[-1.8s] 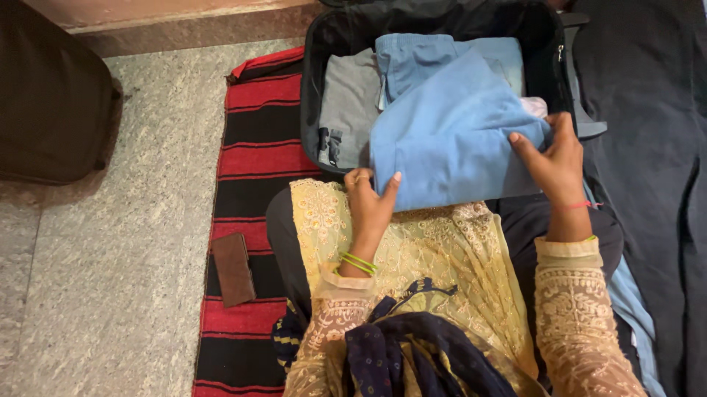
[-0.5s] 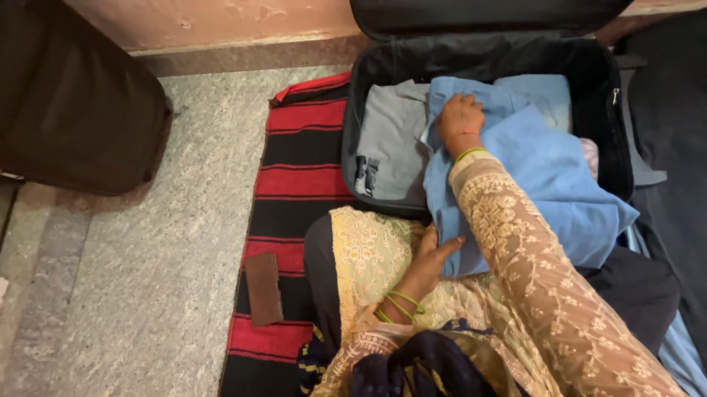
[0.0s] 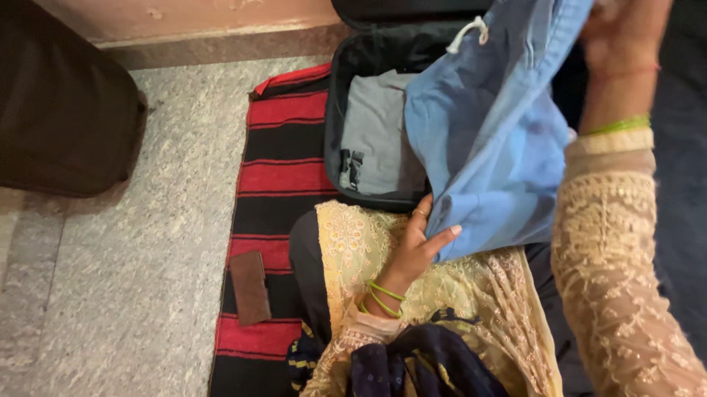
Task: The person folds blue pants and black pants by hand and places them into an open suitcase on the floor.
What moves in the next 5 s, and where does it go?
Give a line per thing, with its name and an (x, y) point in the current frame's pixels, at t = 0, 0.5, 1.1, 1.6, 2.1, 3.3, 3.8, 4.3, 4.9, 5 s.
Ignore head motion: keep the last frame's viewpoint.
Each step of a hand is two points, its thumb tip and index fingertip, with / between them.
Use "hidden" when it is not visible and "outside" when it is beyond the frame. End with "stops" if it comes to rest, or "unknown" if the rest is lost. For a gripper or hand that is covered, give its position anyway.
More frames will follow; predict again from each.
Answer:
light blue drawstring pants: (495, 138) (491, 150) (475, 172) (474, 167) (484, 144) (476, 167) (476, 175) (484, 176) (474, 178) (471, 172)
left hand: (456, 231)/(446, 195) (470, 254)/(461, 215) (460, 256)/(452, 228) (460, 256)/(457, 236) (427, 212)/(425, 191) (409, 199)/(394, 168) (409, 214)/(402, 190) (434, 226)/(439, 222) stops
right hand: outside (557, 13)/outside (507, 94)/(522, 102) (483, 78)/(491, 66) (591, 35)/(593, 29) (555, 212)/(547, 204) (559, 219)/(562, 201) (593, 195)/(615, 190) (450, 135)/(457, 110) (447, 133)/(450, 119)

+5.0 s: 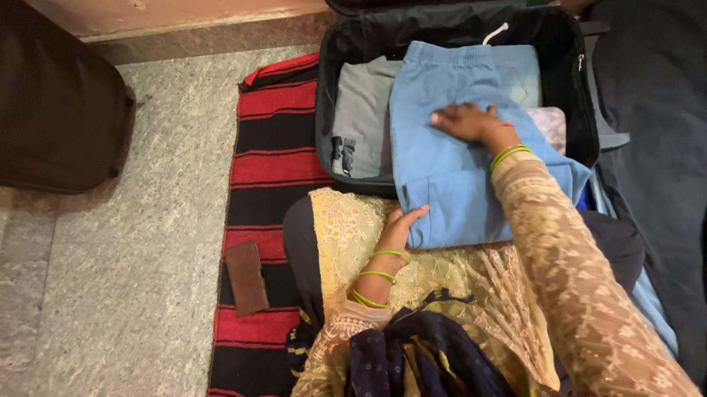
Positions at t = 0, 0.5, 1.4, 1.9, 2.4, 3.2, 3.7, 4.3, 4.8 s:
light blue drawstring pants: (458, 154) (472, 151) (472, 161) (485, 158) (477, 158) (477, 149) (463, 127) (465, 120) (468, 121)
left hand: (425, 210)/(430, 207) (426, 205)/(390, 181) (388, 203)/(390, 173) (408, 204)/(449, 186) (405, 198)/(443, 184) (408, 166)/(407, 146) (401, 146)/(397, 132) (408, 142)/(378, 107) (390, 151)/(384, 116)
right hand: (433, 117)/(436, 103) (596, 165)/(593, 171) (563, 200)/(590, 150) (596, 202)/(602, 163) (585, 205)/(597, 162) (562, 182)/(557, 170) (527, 166)/(546, 116) (519, 166)/(554, 107) (574, 153)/(571, 137)

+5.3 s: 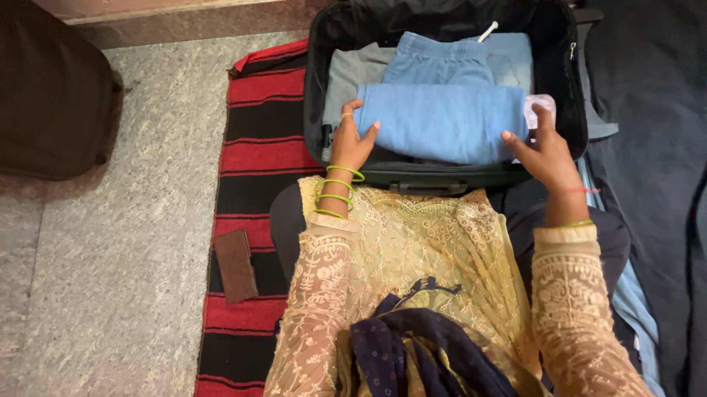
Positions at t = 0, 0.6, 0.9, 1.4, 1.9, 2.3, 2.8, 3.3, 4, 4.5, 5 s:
light blue drawstring pants: (442, 110) (439, 116) (439, 115) (446, 104) (446, 65) (412, 123) (410, 133) (465, 145) (472, 156) (439, 149) (437, 155)
left hand: (376, 126)/(359, 101) (371, 138)/(365, 126) (369, 132)/(366, 126) (361, 105)/(357, 96) (392, 117)/(403, 107) (357, 140)/(382, 123) (355, 134)/(378, 115) (370, 106)/(397, 104) (409, 124)/(406, 100) (396, 104)/(408, 99) (410, 118)/(395, 91)
right hand: (506, 138)/(534, 106) (481, 130)/(495, 98) (424, 154)/(433, 118) (433, 148)/(409, 107) (465, 85)/(447, 45) (393, 178)/(384, 135) (458, 81)/(477, 78) (581, 159)/(592, 134) (567, 179)/(576, 164) (421, 223)/(413, 211) (446, 133)/(476, 91)

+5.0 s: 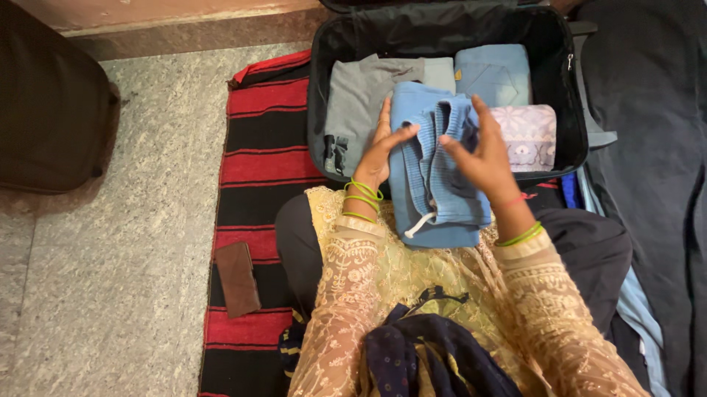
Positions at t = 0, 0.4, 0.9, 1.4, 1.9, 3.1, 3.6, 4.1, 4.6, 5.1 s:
light blue drawstring pants: (437, 163) (434, 163) (437, 167) (441, 167) (439, 168) (436, 164) (477, 159) (486, 174) (491, 178) (481, 178)
left hand: (410, 128)/(394, 100) (422, 134)/(420, 108) (414, 124)/(415, 113) (430, 122)/(412, 114) (417, 125)/(395, 107) (414, 118)/(368, 109) (427, 145)/(401, 114) (424, 164)/(392, 141) (426, 154)/(415, 123) (420, 151)/(420, 132)
right hand: (447, 142)/(475, 101) (460, 138)/(467, 101) (406, 165)/(427, 118) (403, 188)/(416, 140) (418, 226)/(421, 194) (469, 207)/(455, 197) (536, 199)/(540, 177) (547, 183)/(555, 170) (573, 197)/(598, 174) (520, 216)/(523, 185)

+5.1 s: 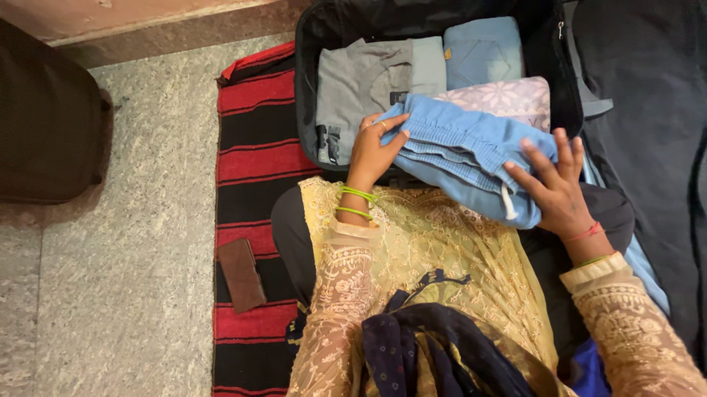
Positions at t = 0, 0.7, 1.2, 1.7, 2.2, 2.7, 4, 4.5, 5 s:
light blue drawstring pants: (470, 157) (484, 73) (472, 115) (475, 130) (475, 130) (477, 132) (465, 140) stops
left hand: (407, 135)/(405, 115) (318, 104)/(337, 81) (367, 118)/(382, 105) (399, 129)/(374, 112) (407, 154)/(391, 154) (380, 147)/(376, 146) (438, 123)/(424, 129) (435, 108)/(426, 107) (442, 176)/(443, 119)
right hand: (511, 192)/(512, 161) (576, 80)/(597, 39) (552, 86)/(547, 85) (568, 133)/(571, 121) (558, 148)/(569, 147) (570, 147)/(578, 151) (489, 131)/(485, 113) (469, 117)/(467, 98) (499, 175)/(487, 133)

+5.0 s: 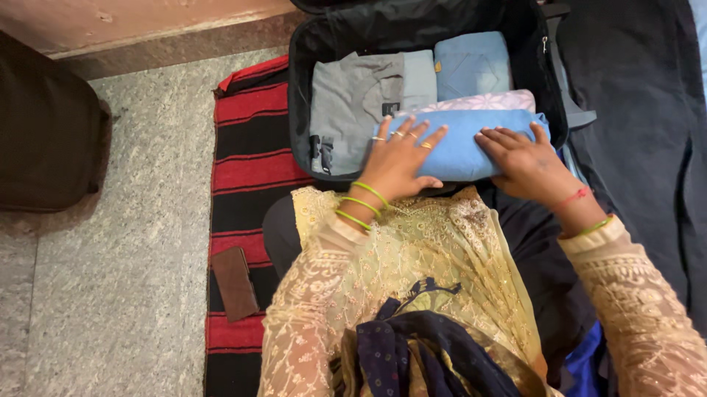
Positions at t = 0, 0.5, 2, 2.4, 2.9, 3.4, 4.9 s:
light blue drawstring pants: (462, 143) (461, 129) (448, 43) (449, 50) stops
left hand: (436, 180)/(437, 124) (406, 143)/(418, 105) (400, 69)/(411, 48) (389, 90)/(415, 68) (387, 77)/(374, 72) (398, 74)/(391, 73) (456, 80)/(445, 43)
right hand: (493, 179)/(480, 138) (500, 159)/(486, 118) (494, 59)/(487, 31) (508, 68)/(487, 47) (508, 75)/(539, 17) (514, 50)/(528, 40) (464, 55)/(488, 13)

